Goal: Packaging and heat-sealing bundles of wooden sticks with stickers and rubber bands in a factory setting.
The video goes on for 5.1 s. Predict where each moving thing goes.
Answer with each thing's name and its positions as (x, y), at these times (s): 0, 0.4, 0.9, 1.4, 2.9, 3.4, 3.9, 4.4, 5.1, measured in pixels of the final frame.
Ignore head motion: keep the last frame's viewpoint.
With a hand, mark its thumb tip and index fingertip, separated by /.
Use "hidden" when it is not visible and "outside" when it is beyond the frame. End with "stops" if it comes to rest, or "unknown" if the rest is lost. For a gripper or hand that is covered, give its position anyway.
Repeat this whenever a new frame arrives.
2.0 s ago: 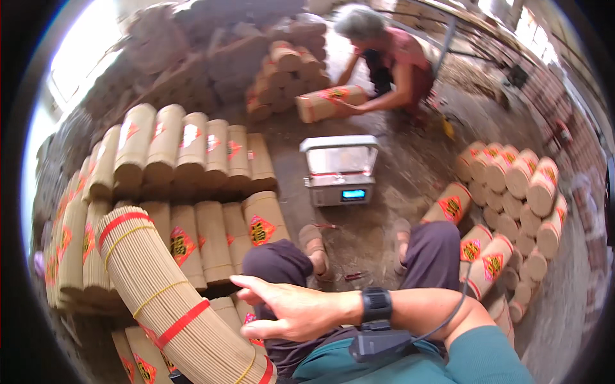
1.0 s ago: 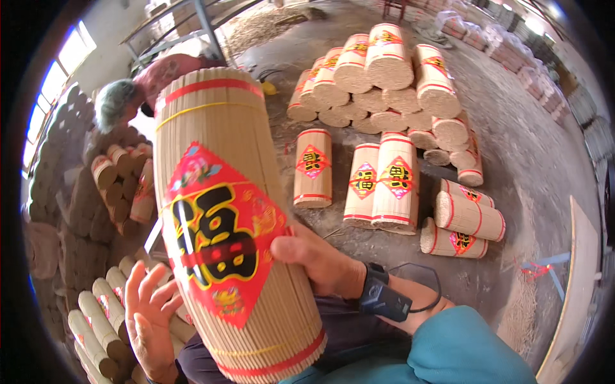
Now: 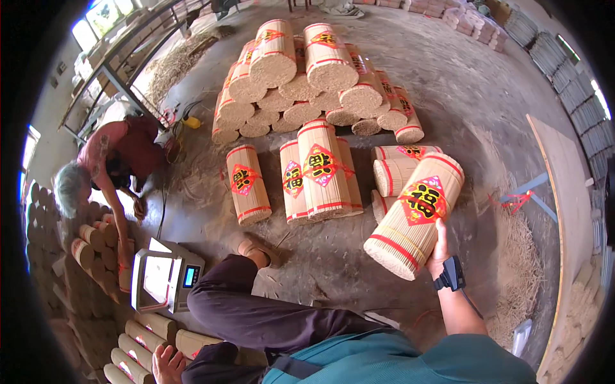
wooden stick bundle with red sticker: (416, 213) (434, 236) (425, 238) (416, 235) hidden hidden hidden hidden hidden
left hand: (155, 355)/(160, 346) (146, 359)/(150, 347) (136, 371)/(141, 363) outside/(145, 366) outside (219, 361)/(222, 366) (215, 355)/(216, 365) (213, 358)/(218, 365) (209, 360)/(218, 355)
right hand: (441, 219)/(420, 215) (454, 238)/(437, 236) (440, 237)/(426, 237) (425, 236)/(414, 237) (132, 308)/(131, 289) (202, 328)/(208, 320) (222, 341)/(225, 330) (215, 347)/(223, 333) (207, 340)/(217, 327)

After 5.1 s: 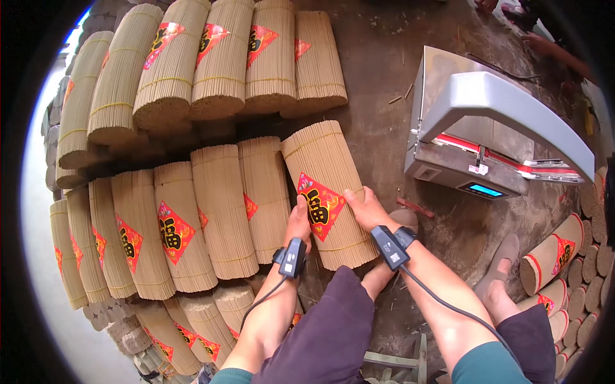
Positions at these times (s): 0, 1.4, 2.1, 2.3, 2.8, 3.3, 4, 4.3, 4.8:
wooden stick bundle with red sticker: (329, 196) (328, 197) (337, 200) (333, 202) (341, 200) (340, 203) hidden hidden outside
left hand: (299, 196)/(311, 198) (295, 182)/(318, 187) (302, 176)/(319, 184) (298, 181)/(317, 183) (312, 181)/(320, 185) (311, 182)/(321, 184) unknown
right hand: (344, 192)/(364, 188) (359, 190)/(360, 193) (361, 190)/(369, 193) (356, 192)/(358, 194) (364, 190)/(363, 194) (361, 188)/(366, 194) unknown

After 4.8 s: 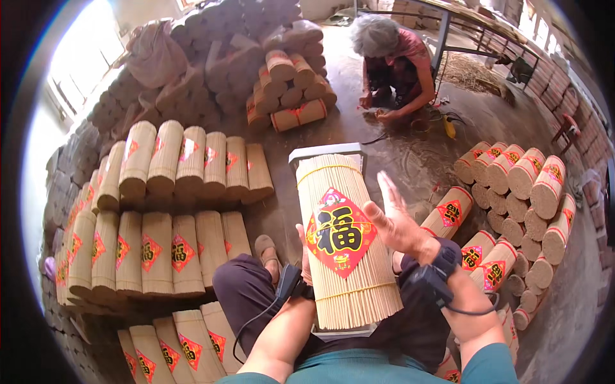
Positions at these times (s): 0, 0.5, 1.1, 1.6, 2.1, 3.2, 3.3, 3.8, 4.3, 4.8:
wooden stick bundle with red sticker: (344, 240) (307, 236) (321, 244) (341, 234) (333, 227) (331, 218) (331, 219) (331, 217) stops
right hand: (367, 206)/(386, 180) (292, 263)/(287, 206) (338, 218)/(354, 195) (369, 212)/(344, 222) (348, 208)/(341, 212) (342, 198)/(342, 206) (343, 198)/(341, 207) (344, 211)/(347, 220) (336, 217)/(351, 214) (343, 214)/(351, 213)

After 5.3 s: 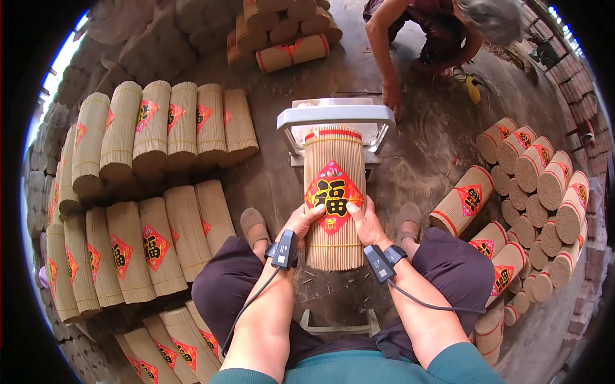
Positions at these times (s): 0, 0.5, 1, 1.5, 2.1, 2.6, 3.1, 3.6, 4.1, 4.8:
wooden stick bundle with red sticker: (334, 197) (330, 158) (331, 148) (331, 149) (329, 149) (329, 148) (326, 149) (325, 149) (326, 168) (329, 233)
left hand: (322, 205)/(330, 202) (320, 163)/(325, 163) (320, 146)/(328, 150) (321, 144)/(329, 150) (313, 161)/(314, 159) (314, 165)/(312, 158) (305, 161)/(313, 161) (304, 162)/(311, 161) (304, 182)/(311, 176) (279, 276)/(302, 253)
right hand: (348, 203)/(357, 193) (348, 161)/(360, 160) unknown

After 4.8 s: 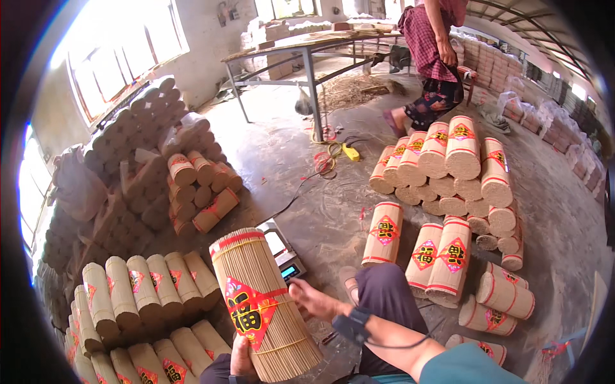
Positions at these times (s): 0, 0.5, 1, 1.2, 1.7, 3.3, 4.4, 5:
wooden stick bundle with red sticker: (261, 305) (278, 273) (256, 275) (248, 296) (271, 313) (273, 292) stops
left hand: (243, 337)/(257, 325) (273, 341)/(285, 327) (215, 323)/(230, 284) (200, 315)/(222, 289) (239, 306)/(252, 300) (258, 278)/(263, 280) stops
right hand: (288, 290)/(285, 288) (330, 260)/(294, 261) (309, 322)/(292, 290) (306, 298)/(298, 282) (276, 301)/(276, 294) (271, 283)/(279, 280) stops

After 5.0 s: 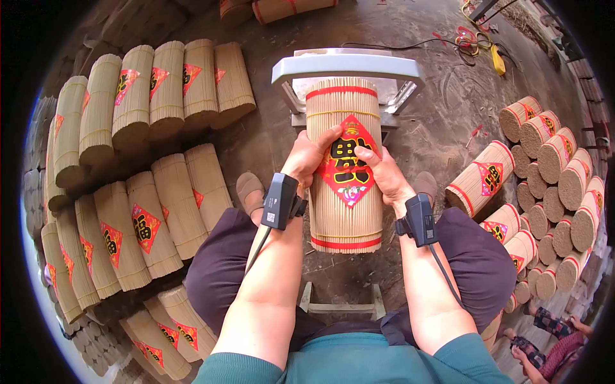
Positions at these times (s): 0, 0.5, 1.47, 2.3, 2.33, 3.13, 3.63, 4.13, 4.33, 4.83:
wooden stick bundle with red sticker: (345, 165) (344, 166) (305, 316) hidden hidden (526, 278) (512, 333) (461, 360) (452, 350) (453, 337)
left hand: (340, 128)/(339, 132) (338, 129)/(337, 133) (282, 320)/(370, 268) unknown
right hand: (357, 149)/(353, 145) (356, 150)/(353, 144) (429, 245)/(445, 210) (499, 246)/(524, 226) (496, 247)/(520, 227) unknown

